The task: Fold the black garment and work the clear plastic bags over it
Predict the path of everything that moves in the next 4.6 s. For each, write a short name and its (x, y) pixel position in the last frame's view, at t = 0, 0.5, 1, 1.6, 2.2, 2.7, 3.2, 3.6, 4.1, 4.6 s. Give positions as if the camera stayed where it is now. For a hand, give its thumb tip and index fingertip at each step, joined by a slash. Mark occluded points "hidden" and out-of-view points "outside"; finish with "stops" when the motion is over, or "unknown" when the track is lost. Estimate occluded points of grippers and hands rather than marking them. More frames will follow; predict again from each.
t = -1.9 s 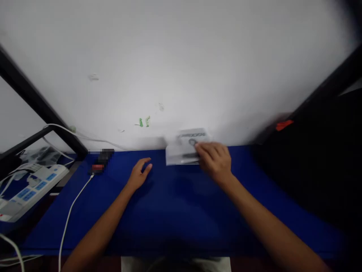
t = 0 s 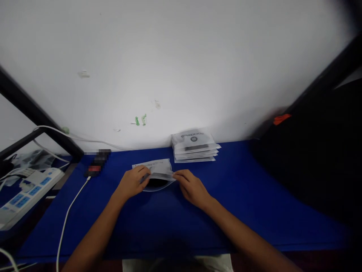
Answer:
clear plastic bag with logo: (155, 173) (153, 169) (158, 160) (156, 156) stops
black garment: (157, 183) (153, 184) (172, 198) (178, 199) (168, 192) (175, 198) (171, 193) (170, 189) (175, 199) (177, 212)
left hand: (148, 177)/(152, 175) (148, 175)/(153, 168) (152, 167)/(153, 160) (169, 197)/(175, 175) (125, 188)/(130, 179) (157, 197)/(158, 195) (141, 196)/(143, 177) (138, 174)/(137, 168) (151, 231)/(151, 223) (165, 215)/(163, 185)
right hand: (180, 182)/(171, 178) (153, 176)/(149, 170) (186, 200)/(171, 190) (194, 192)/(185, 194) (211, 186)/(197, 187) (203, 197)/(195, 193) (192, 179)/(190, 172) (191, 192)/(189, 183) (206, 219)/(206, 214) (203, 149)/(195, 139)

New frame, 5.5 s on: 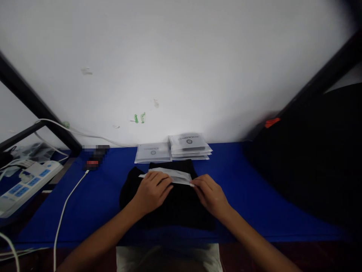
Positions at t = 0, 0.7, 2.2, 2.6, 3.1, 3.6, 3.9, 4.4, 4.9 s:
clear plastic bag with logo: (170, 177) (169, 175) (169, 175) (166, 176) (154, 151) stops
black garment: hidden hidden (164, 192) (164, 194) (174, 189) (174, 186) (170, 185) (165, 184) (169, 182)
left hand: (171, 184)/(174, 181) (150, 180)/(153, 182) (159, 188)/(166, 181) (144, 182)/(159, 171) (148, 156)/(149, 150) (163, 185)/(169, 167) (151, 195)/(152, 182) (130, 173)/(136, 165) (150, 167)/(150, 168)
right hand: (195, 185)/(188, 183) (194, 180)/(190, 184) (169, 194)/(160, 184) (167, 211)/(162, 209) (184, 196)/(175, 197) (198, 190)/(180, 181) (202, 186)/(189, 187) (201, 182)/(193, 180) (191, 169)/(190, 169)

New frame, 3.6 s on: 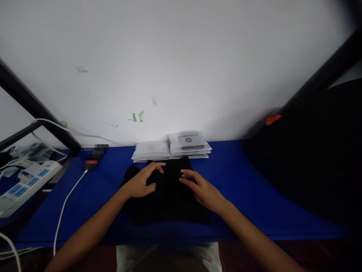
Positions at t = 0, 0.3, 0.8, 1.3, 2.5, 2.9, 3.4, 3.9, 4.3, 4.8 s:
clear plastic bag with logo: (188, 141) (188, 141) (188, 141) (188, 141) (188, 141) (188, 141) (188, 141) (188, 141) (186, 140) (167, 166)
black garment: (171, 186) (168, 184) (162, 183) (166, 181) (162, 191) (161, 197) (163, 197) (165, 197) (168, 204) (168, 204)
left hand: (161, 184)/(167, 165) (149, 194)/(151, 181) (129, 172)/(134, 164) (148, 166)/(149, 167) (140, 193)/(140, 190) (146, 202)/(139, 175) (163, 205)/(159, 175) (160, 204)/(156, 173) (162, 215)/(159, 182) (156, 191)/(158, 182)
right hand: (197, 188)/(179, 180) (201, 185)/(188, 186) (200, 180)/(192, 179) (190, 167)/(188, 167) (181, 209)/(189, 210) (175, 212)/(175, 185) (174, 198)/(178, 177) (183, 174)/(185, 163) (193, 146)/(188, 139) (175, 172)/(166, 164)

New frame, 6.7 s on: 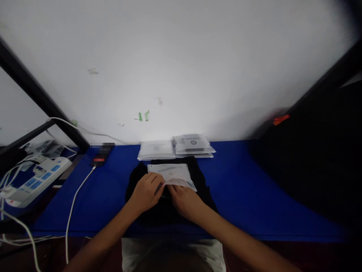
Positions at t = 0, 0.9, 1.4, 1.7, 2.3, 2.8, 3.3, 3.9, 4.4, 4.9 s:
clear plastic bag with logo: (171, 175) (158, 148) stops
black garment: (168, 190) (183, 189) (177, 185) (171, 185) (169, 181) (171, 182) (172, 180) (172, 177) (171, 175) (168, 180)
left hand: (163, 184)/(164, 185) (154, 155)/(154, 149) (171, 204)/(175, 172) (144, 195)/(154, 178) (135, 175)/(138, 167) (153, 179)/(154, 181) (159, 185)/(158, 173) (152, 168)/(154, 169) (151, 174)/(150, 161) (145, 159)/(143, 158)
right hand: (173, 193)/(163, 182) (179, 206)/(170, 205) (189, 196)/(177, 192) (202, 190)/(189, 190) (206, 190)/(196, 181) (201, 184)/(198, 182) (197, 184)/(194, 178) (198, 172)/(197, 172) (191, 160)/(191, 157) (183, 183)/(186, 179)

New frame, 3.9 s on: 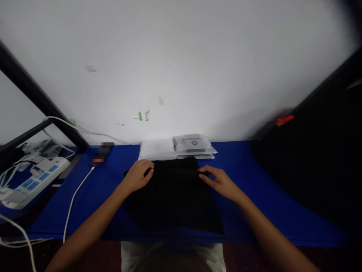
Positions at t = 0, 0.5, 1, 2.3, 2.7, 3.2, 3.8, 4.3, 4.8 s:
clear plastic bag with logo: (194, 143) (194, 143) (194, 143) (194, 143) (194, 143) (190, 143) (170, 179) (166, 181) (172, 178)
black garment: (174, 181) (172, 179) (169, 183) (169, 196) (170, 195) (168, 216) stops
left hand: (152, 169)/(154, 170) (151, 175)/(150, 162) (145, 160)/(143, 158) (156, 212)/(146, 179) (156, 203)/(147, 176) (163, 212)/(158, 183) (165, 197)/(162, 183) (183, 204)/(183, 197) (155, 184)/(159, 186)
right hand: (200, 173)/(198, 174) (192, 161)/(192, 158) (184, 185)/(187, 180) (179, 211)/(185, 187) (190, 189)/(189, 174) (203, 150)/(198, 143) (184, 185)/(175, 176) (194, 197)/(188, 196) (203, 188)/(194, 189)

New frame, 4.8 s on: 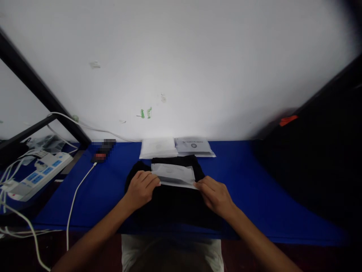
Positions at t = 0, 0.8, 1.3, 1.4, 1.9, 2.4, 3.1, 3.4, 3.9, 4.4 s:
clear plastic bag with logo: (174, 175) (178, 177) (175, 172) (175, 172) (161, 146) stops
black garment: hidden (182, 194) (171, 190) (171, 190) (177, 188) (179, 187) (174, 185) (172, 184) (174, 185) (175, 184)
left hand: (156, 181)/(160, 182) (170, 190)/(175, 179) (162, 189)/(173, 176) (158, 190)/(173, 175) (147, 153)/(155, 144) (169, 151)/(166, 142) (162, 198)/(168, 164) (149, 187)/(150, 175) (148, 191)/(152, 175) (157, 190)/(159, 173)
right hand: (204, 185)/(195, 187) (189, 210)/(175, 205) (178, 186)/(170, 177) (177, 187)/(169, 181) (189, 202)/(180, 199) (192, 194)/(178, 192) (201, 189)/(184, 183) (207, 186)/(196, 184) (206, 186)/(197, 179) (202, 183)/(197, 180)

